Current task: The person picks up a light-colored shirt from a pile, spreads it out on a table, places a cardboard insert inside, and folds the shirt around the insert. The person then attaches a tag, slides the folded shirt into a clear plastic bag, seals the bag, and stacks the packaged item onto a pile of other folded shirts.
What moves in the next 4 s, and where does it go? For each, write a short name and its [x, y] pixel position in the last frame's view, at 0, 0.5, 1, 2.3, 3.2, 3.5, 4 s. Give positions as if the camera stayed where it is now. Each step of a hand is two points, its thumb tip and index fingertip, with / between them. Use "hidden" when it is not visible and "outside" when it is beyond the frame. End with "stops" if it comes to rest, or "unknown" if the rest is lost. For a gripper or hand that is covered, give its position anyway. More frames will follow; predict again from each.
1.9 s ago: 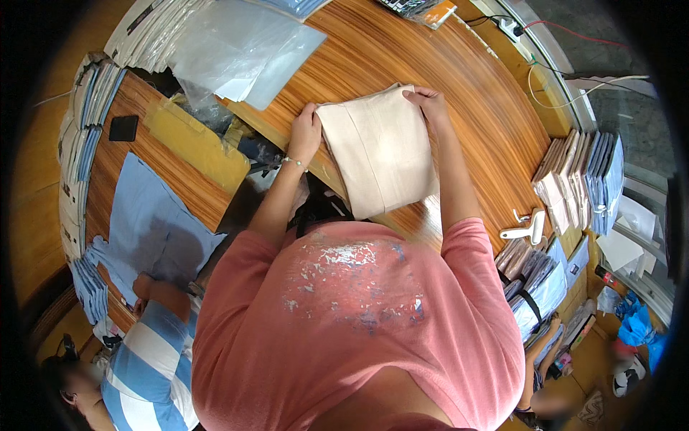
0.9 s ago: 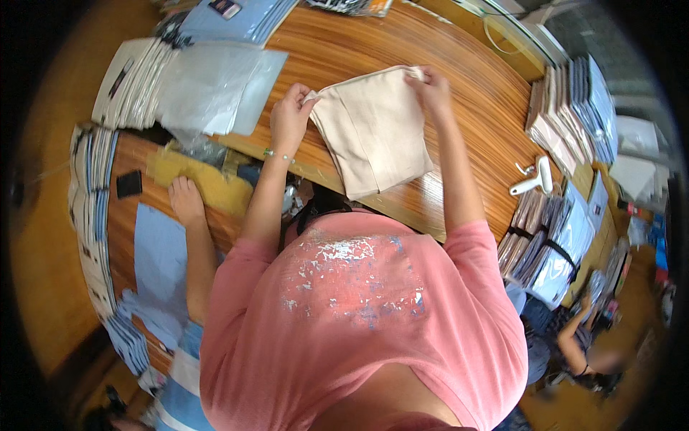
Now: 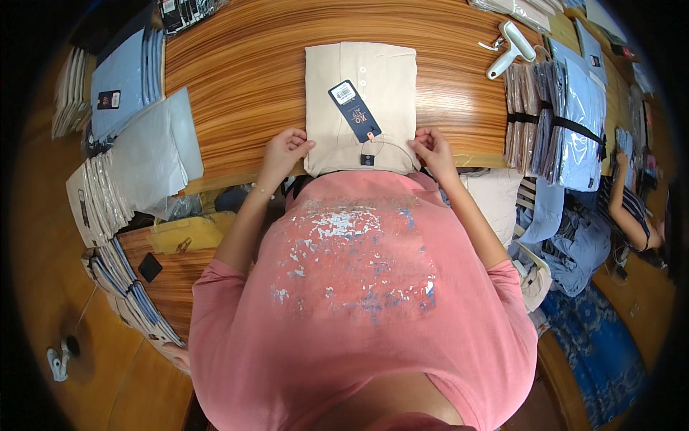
left hand: [310, 144]/[306, 141] [319, 153]/[322, 149] [315, 164]/[304, 149] [184, 166]/[184, 169] [160, 161]/[146, 156] [168, 147]/[145, 148] [164, 121]/[140, 120]
right hand: [412, 144]/[417, 138] [407, 151]/[403, 148] [402, 165]/[408, 156] [290, 117]/[287, 112] [177, 127]/[169, 130] [168, 117]/[156, 123] [177, 85]/[173, 82]

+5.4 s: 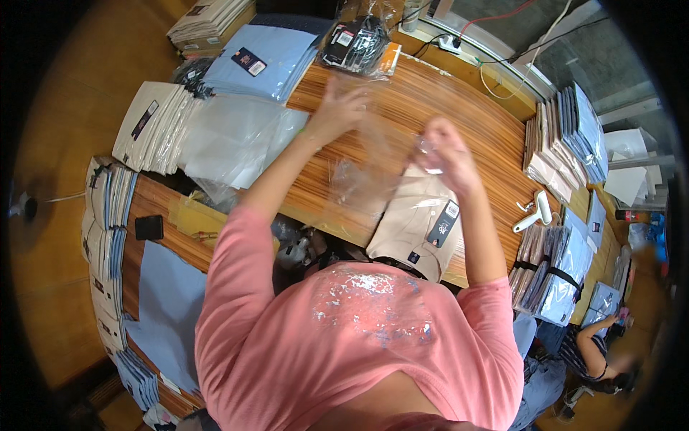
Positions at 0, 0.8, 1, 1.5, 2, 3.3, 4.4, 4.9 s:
folded cream shirt with tag: [420, 219] [420, 219] [420, 219] [420, 219] [420, 219] [420, 219] [425, 216] [454, 173]
clear plastic bag: [385, 162] [485, 136] [494, 138] [460, 157] [465, 124] [454, 135] [418, 208] [441, 175]
left hand: [349, 122]/[358, 112] [404, 170]/[407, 120] [429, 157]/[430, 149] [440, 126]/[435, 131] [423, 127]/[426, 132] [414, 162]/[414, 154] [366, 235]/[365, 232] [391, 200]/[392, 172]
right hand: [443, 133]/[438, 134] [536, 156]/[534, 155] [541, 163]/[537, 159] [506, 163]/[507, 162] [493, 139]/[487, 131] [465, 185]/[466, 185] [430, 271]/[429, 271] [449, 231]/[452, 238]

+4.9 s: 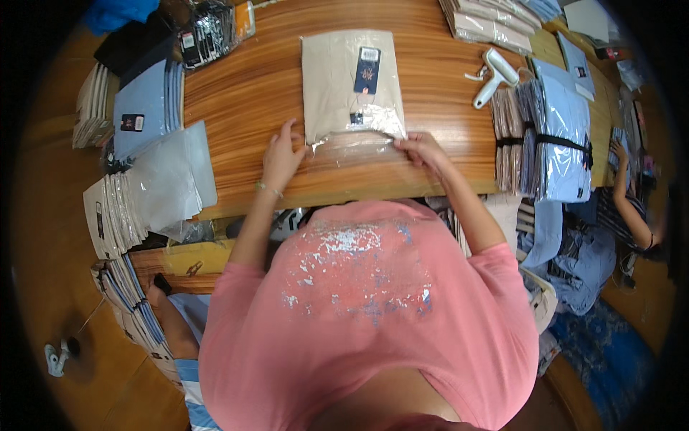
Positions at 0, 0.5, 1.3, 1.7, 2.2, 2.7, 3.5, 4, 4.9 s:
folded cream shirt with tag: [352, 86] [373, 66] [363, 75] [358, 74] [356, 68] [351, 75] [356, 79] stops
clear plastic bag: [352, 93] [371, 68] [365, 80] [360, 78] [359, 74] [354, 83] [358, 86] stops
left hand: [314, 148]/[299, 121] [341, 102]/[337, 77] [373, 150]/[377, 139] [379, 152]/[380, 134] [391, 147]/[372, 115] [370, 186]/[368, 161] [391, 127]/[405, 115] stops
right hand: [395, 143]/[403, 149] [407, 122]/[399, 119] [387, 129]/[379, 121] [381, 114]/[368, 100] [377, 109]/[367, 95] [379, 126]/[370, 109] [342, 155]/[342, 148] [342, 156]/[340, 150] [340, 156]/[336, 148]

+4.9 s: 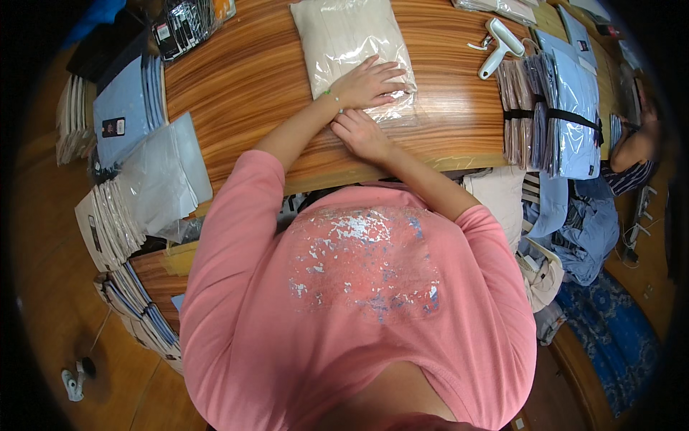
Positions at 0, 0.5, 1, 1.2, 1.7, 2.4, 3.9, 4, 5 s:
folded cream shirt with tag: [353, 53] [353, 49] [354, 46] [354, 46] [354, 46] [354, 47] [354, 67] [355, 67] [353, 57]
clear plastic bag: [355, 60] [355, 58] [356, 56] [356, 55] [356, 54] [356, 56] [358, 79] [358, 80] [353, 59]
left hand: [394, 100]/[408, 87] [393, 99]/[405, 88] [392, 99]/[405, 87] [392, 98]/[405, 87] [391, 99]/[405, 87] [392, 99]/[404, 88] [329, 144]/[330, 137] [331, 145]/[332, 137] [302, 72]/[309, 72]
right hand: [341, 134]/[336, 126] [348, 163]/[345, 155] [381, 127]/[379, 120] [381, 131]/[381, 127] [395, 145]/[388, 136] [409, 149]/[406, 142] [427, 119]/[424, 112] [427, 120]/[424, 113] [404, 67]/[401, 66]

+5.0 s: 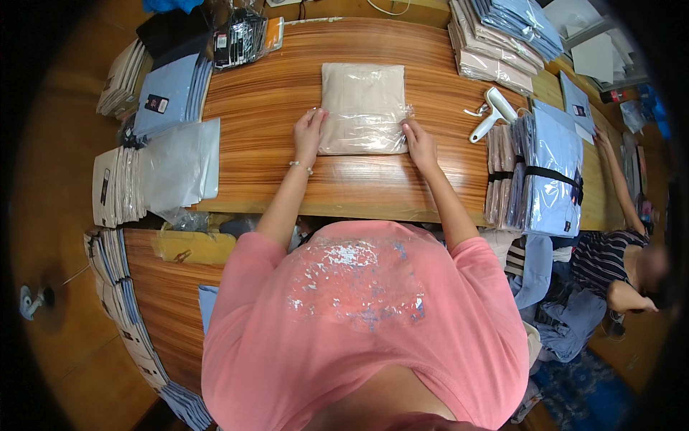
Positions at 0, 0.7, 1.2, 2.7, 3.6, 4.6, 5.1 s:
folded cream shirt with tag: [364, 109] [364, 106] [365, 104] [370, 118] [373, 117] [367, 176] [372, 160]
clear plastic bag: [364, 111] [364, 106] [365, 104] [370, 118] [373, 117] [367, 176] [372, 160]
left hand: [320, 113]/[326, 114] [328, 108]/[326, 114] [332, 111]/[329, 107] [348, 67]/[340, 57] [366, 83]/[367, 75] [346, 129]/[342, 117] [332, 136]/[332, 124]
right hand: [405, 125]/[403, 124] [405, 109]/[404, 115] [400, 114]/[403, 110] [386, 71]/[389, 61] [370, 85]/[373, 76] [390, 129]/[393, 112] [416, 159]/[421, 151]

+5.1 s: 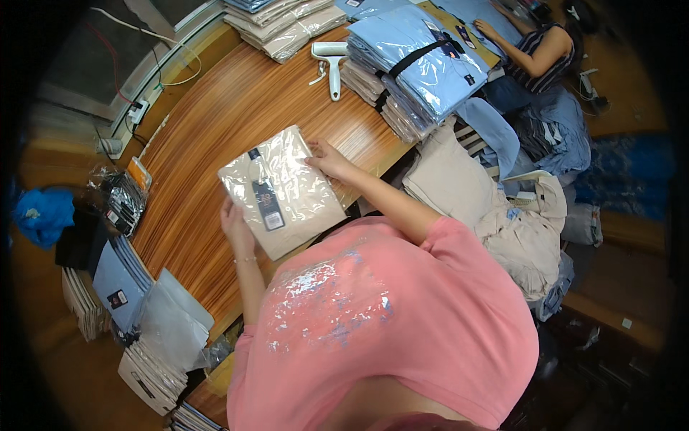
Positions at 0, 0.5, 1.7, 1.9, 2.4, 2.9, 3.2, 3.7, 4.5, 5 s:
folded cream shirt with tag: [282, 192] [263, 189] [263, 189] [263, 189] [263, 189] [263, 189] [263, 189] [263, 189] [266, 205] [228, 238]
clear plastic bag: [282, 192] [263, 189] [263, 189] [263, 189] [263, 189] [263, 189] [263, 189] [263, 189] [266, 205] [228, 238]
tied bundle of bagged blue shirts: [418, 61] [418, 61] [444, 55] [419, 58] [462, 57] [466, 59] [374, 81] [255, 90] [253, 95] [253, 95]
tied bundle of bagged cream shirts: [379, 102] [379, 102] [379, 102] [379, 102] [379, 102] [379, 102] [379, 102] [379, 102] [398, 92] [398, 94]
left hand: [240, 206]/[232, 197] [346, 82]/[332, 74] [459, 81]/[400, 56] [424, 83]/[373, 75] [472, 70]/[413, 60] [468, 78]/[412, 57] [351, 90]/[337, 91] [221, 120]/[232, 123] [227, 209]/[217, 216] [196, 265]/[188, 264]
right hand: [307, 158]/[307, 148] [479, 16]/[470, 20] [486, 35]/[477, 39] [451, 35]/[445, 45] [486, 47]/[474, 55] [500, 53]/[487, 59] [416, 47]/[403, 58] [271, 44]/[269, 65] [421, 73]/[425, 76] [422, 96]/[414, 84]

